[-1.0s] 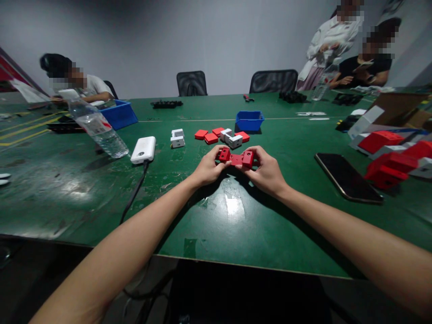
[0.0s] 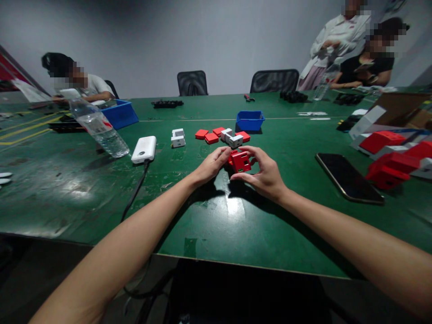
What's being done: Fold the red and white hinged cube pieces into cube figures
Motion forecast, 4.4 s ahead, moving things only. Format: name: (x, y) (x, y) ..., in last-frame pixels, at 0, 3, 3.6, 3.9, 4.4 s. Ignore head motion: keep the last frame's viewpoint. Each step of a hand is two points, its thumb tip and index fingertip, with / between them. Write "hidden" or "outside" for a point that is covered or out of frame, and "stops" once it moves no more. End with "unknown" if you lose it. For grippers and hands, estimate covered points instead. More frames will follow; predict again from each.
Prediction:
red hinged cube assembly: (239, 161) (224, 156) (227, 157) (222, 156) (227, 158)
red square piece with metal pins: hidden hidden hidden (253, 169) (259, 153)
left hand: (232, 148)/(234, 150) (236, 171)/(219, 145) (233, 173)/(224, 143) (229, 172)/(217, 143) (229, 175)/(227, 142)

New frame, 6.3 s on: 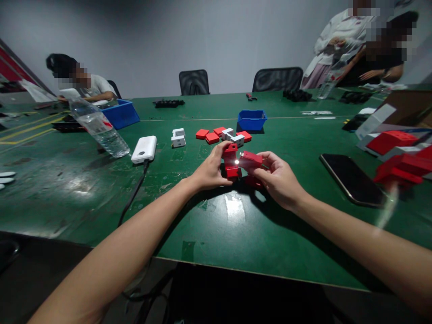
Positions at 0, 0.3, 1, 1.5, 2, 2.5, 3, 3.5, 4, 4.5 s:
right hand: (247, 169)/(255, 159) (249, 170)/(258, 160) (258, 167)/(262, 155) (248, 168)/(254, 159) (248, 174)/(257, 162) (247, 167)/(253, 161) stops

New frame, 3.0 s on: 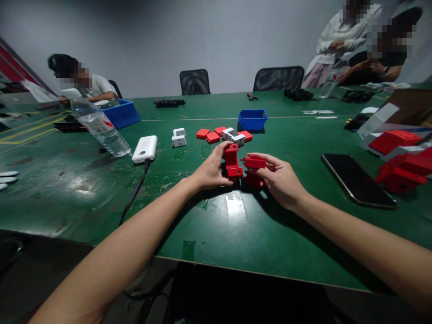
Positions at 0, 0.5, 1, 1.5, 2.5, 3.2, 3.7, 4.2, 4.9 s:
right hand: (250, 170)/(249, 155) (249, 167)/(254, 151) (249, 168)/(255, 154) (248, 167)/(252, 159) (253, 164)/(259, 156) (252, 160)/(256, 156) (249, 167)/(248, 156) (251, 163)/(250, 152) (246, 168)/(252, 149)

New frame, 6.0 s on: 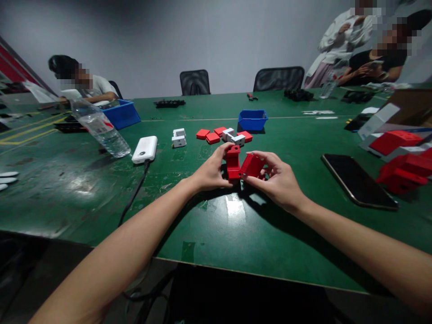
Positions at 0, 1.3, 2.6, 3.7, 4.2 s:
right hand: (245, 177)/(248, 156) (251, 178)/(252, 157) (248, 166)/(253, 156) (251, 174)/(252, 166) (250, 164)/(255, 163)

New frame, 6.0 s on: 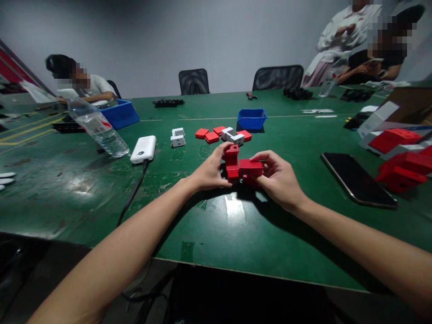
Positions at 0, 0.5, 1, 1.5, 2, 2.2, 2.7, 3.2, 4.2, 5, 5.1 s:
red square piece with metal pins: (251, 167) (253, 160) (255, 160) (252, 159) (251, 159) (252, 161) (251, 161) (257, 159) (264, 160) (252, 159) (251, 160)
right hand: (247, 175)/(252, 163) (248, 163)/(257, 161) (245, 170)/(256, 152) (244, 169)/(251, 154) (256, 155)/(252, 153) (261, 152)/(253, 158) (257, 154)/(253, 164) (248, 164)/(257, 159) (248, 165)/(259, 148) (246, 166)/(253, 150) (246, 168)/(256, 152)

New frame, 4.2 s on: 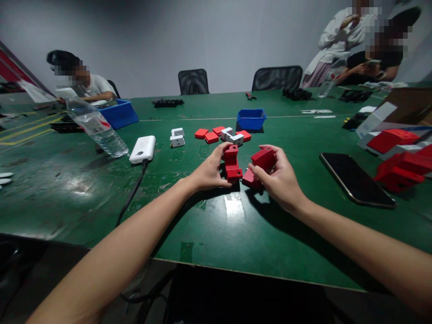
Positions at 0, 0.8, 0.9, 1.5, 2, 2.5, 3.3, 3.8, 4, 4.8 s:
red square piece with metal pins: (263, 160) (252, 158) (251, 159) (250, 162) stops
right hand: (247, 165)/(259, 148) (246, 166)/(252, 150) (246, 168)/(256, 152) (244, 167)/(254, 152) (246, 165)/(255, 151) (247, 171)/(252, 157) (247, 167)/(255, 159) (246, 170)/(253, 162) stops

